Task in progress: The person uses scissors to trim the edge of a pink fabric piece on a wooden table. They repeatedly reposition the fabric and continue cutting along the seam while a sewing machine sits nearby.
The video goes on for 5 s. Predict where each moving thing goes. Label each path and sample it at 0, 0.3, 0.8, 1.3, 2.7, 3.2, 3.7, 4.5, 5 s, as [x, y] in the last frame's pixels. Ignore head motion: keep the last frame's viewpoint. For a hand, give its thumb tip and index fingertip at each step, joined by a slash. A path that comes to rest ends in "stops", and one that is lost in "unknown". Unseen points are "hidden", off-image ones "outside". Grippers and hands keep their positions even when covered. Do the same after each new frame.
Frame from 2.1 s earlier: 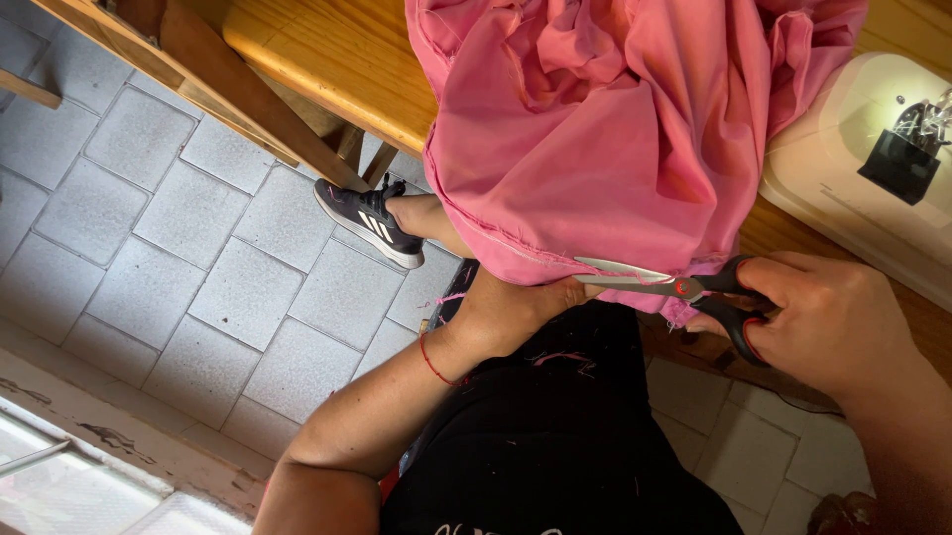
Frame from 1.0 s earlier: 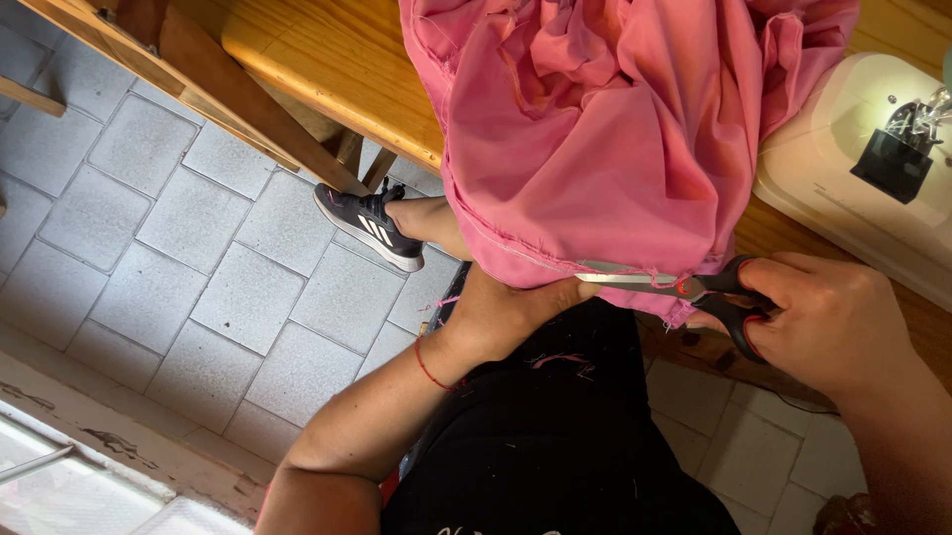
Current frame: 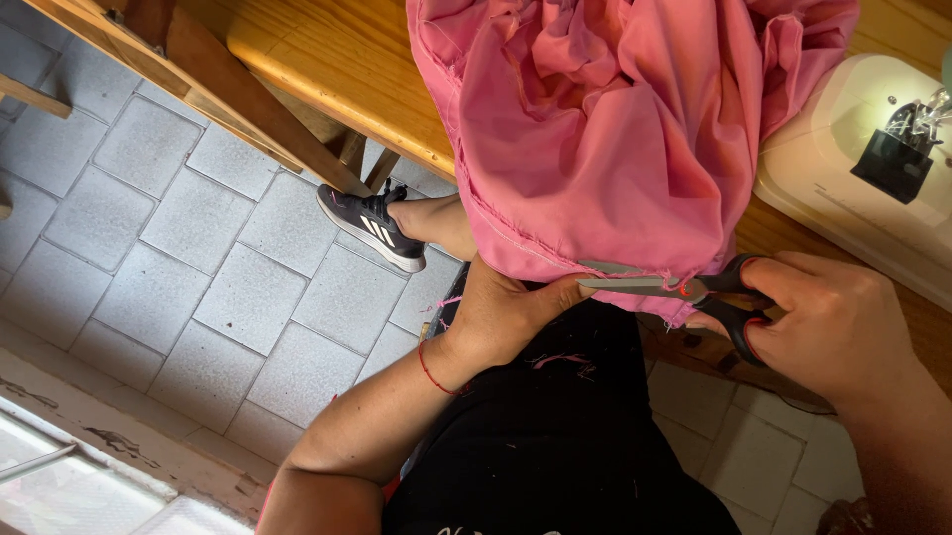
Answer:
pink fabric: [604, 137] [603, 136] [609, 133] [613, 126] [616, 121] [620, 119] [624, 116] stops
black and red scissors: [689, 290] [690, 290] [708, 293] [702, 290] [716, 299] [718, 300] [730, 305] stops
left hand: [584, 281]/[582, 244] [591, 280]/[584, 246] [604, 278]/[599, 238] [615, 277]/[618, 260] [636, 276]/[636, 270] [647, 275]/[645, 271] [644, 275]/[646, 268] [655, 277]/[656, 264] [639, 266]/[638, 256]
right hand: [689, 314]/[744, 298] [694, 312]/[759, 308] [702, 325]/[772, 319] [695, 325]/[763, 312] [707, 337]/[782, 326] [709, 340]/[776, 327] [719, 346]/[786, 336] [711, 342]/[770, 318] [716, 342]/[774, 317]

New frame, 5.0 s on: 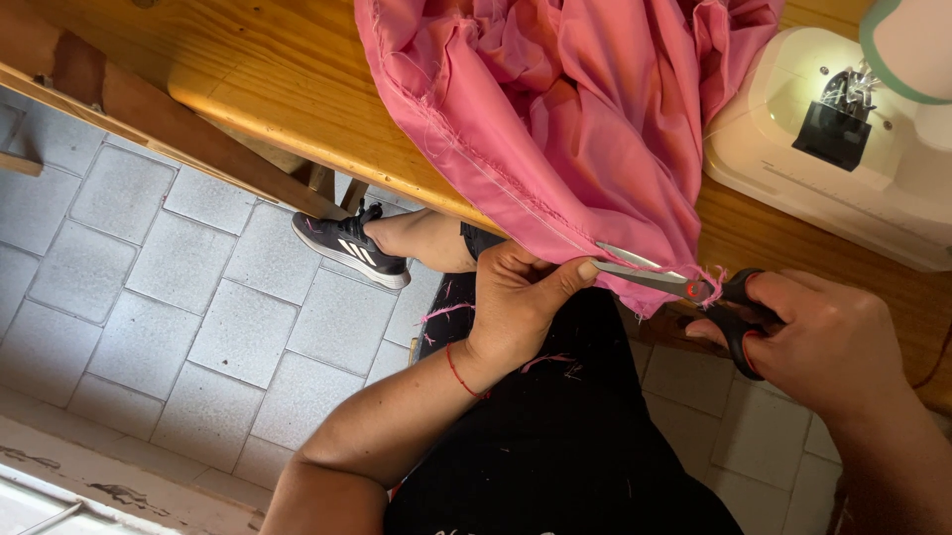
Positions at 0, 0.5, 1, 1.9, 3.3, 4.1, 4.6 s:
black and red scissors: [696, 290] [694, 290] [688, 286] [695, 289] [670, 278] [690, 286] [694, 288]
left hand: [596, 266]/[593, 256] [597, 264]/[590, 270] [597, 263]/[595, 272] [598, 266]/[588, 285] [608, 270]/[610, 265] [583, 257]/[583, 246] [588, 262]/[584, 252]
right hand: [688, 329]/[741, 298] [690, 329]/[748, 310] [681, 331]/[740, 304] [691, 328]/[753, 307] [667, 309]/[729, 293] [689, 322]/[747, 304] [690, 326]/[753, 307]

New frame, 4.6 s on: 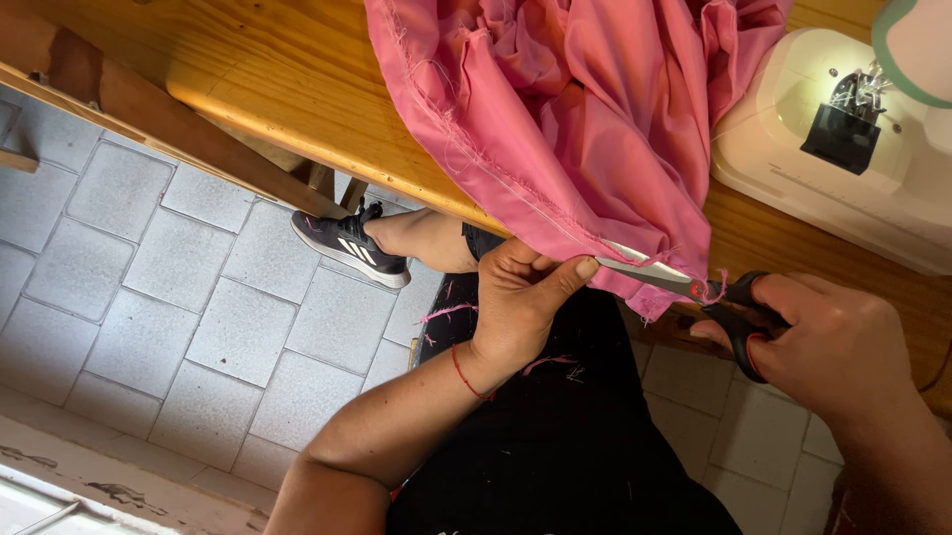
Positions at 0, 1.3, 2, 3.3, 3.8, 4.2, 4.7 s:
black and red scissors: [699, 291] [683, 281] [688, 286] [700, 287] [699, 285] [690, 280] [689, 281]
left hand: [594, 266]/[591, 255] [607, 267]/[600, 268] [609, 267]/[585, 289] [590, 259]/[585, 260] [587, 255]/[554, 288] [593, 257]/[540, 290] [597, 261]/[590, 267]
right hand: [695, 329]/[759, 311] [680, 315]/[747, 302] [686, 322]/[749, 309] [693, 323]/[747, 291] [697, 319]/[754, 295] [686, 314]/[754, 306] [686, 322]/[747, 308]

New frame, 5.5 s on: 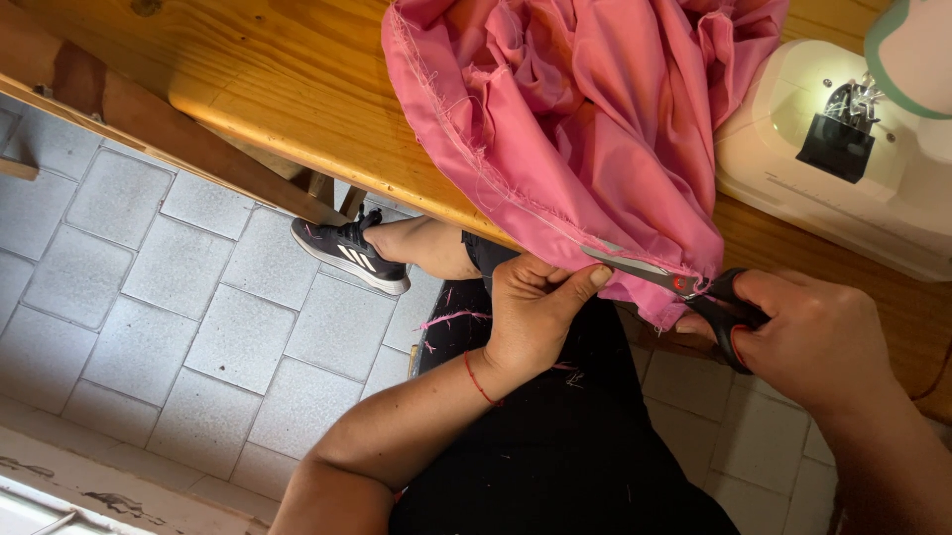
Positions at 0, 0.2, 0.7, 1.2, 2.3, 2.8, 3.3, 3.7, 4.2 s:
left hand: [608, 273]/[603, 276] [582, 257]/[567, 272] [578, 266]/[553, 273] [594, 268]/[552, 302] [604, 272]/[590, 292] [575, 258]/[578, 253] [593, 266]/[599, 271] [592, 263]/[590, 268] [580, 258]/[576, 243]
right hand: [684, 326]/[739, 308] [689, 323]/[747, 313] [693, 320]/[753, 316] [681, 324]/[742, 304] [667, 328]/[721, 297] [700, 320]/[758, 316] [672, 328]/[732, 307] [682, 320]/[739, 307] [678, 327]/[743, 312]

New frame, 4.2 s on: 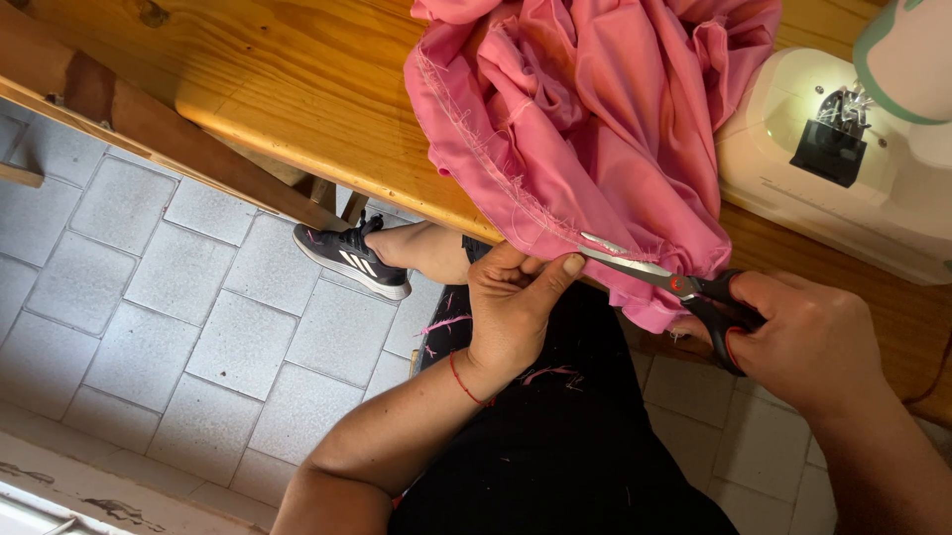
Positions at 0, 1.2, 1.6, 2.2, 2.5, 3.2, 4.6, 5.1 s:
pink fabric: [588, 146] [588, 146] [589, 145] [593, 144] [599, 144] [600, 147] [605, 146] [612, 148]
black and red scissors: [680, 285] [669, 281] [668, 281] [673, 283] [686, 287] [683, 287] [690, 283] [700, 284]
left hand: [579, 262]/[575, 247] [585, 264]/[573, 266] [590, 265]/[578, 263] [553, 242]/[558, 249] [548, 224]/[542, 229] [580, 257]/[563, 234] [548, 188]/[534, 187] [532, 215]/[532, 225]
right hand: [677, 331]/[741, 316] [671, 325]/[735, 314] [674, 320]/[730, 312] [701, 317]/[744, 318] [704, 315]/[749, 313] [681, 325]/[743, 314] [753, 323]/[741, 297] [753, 313]/[755, 306]

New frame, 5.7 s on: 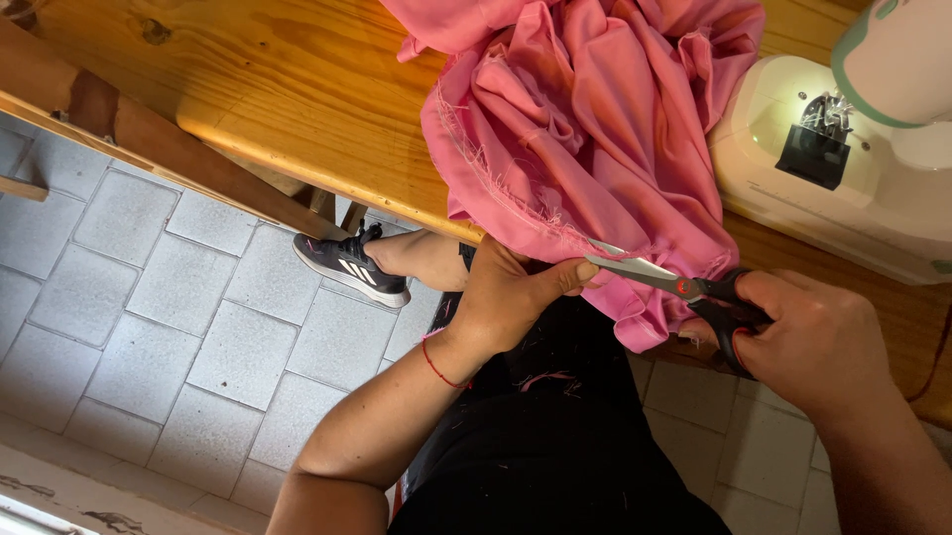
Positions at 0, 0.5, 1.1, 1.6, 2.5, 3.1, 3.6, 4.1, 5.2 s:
black and red scissors: [687, 288] [682, 284] [668, 283] [677, 285] [672, 280] [668, 278] [665, 277] [661, 275] [669, 281]
left hand: [595, 269]/[592, 259] [590, 271]/[585, 259] [598, 276]/[595, 261] [586, 272]/[587, 257] [575, 261]/[562, 280] [576, 261]/[565, 279] [576, 262]/[571, 266] [579, 265]/[579, 263] [570, 256]/[561, 267]
right hand: [685, 331]/[753, 319] [704, 310]/[745, 302] [669, 332]/[720, 292] [739, 325]/[744, 313] [671, 328]/[732, 305] [670, 326]/[727, 297] [665, 324]/[724, 293] [668, 311]/[717, 288] [668, 320]/[722, 302]

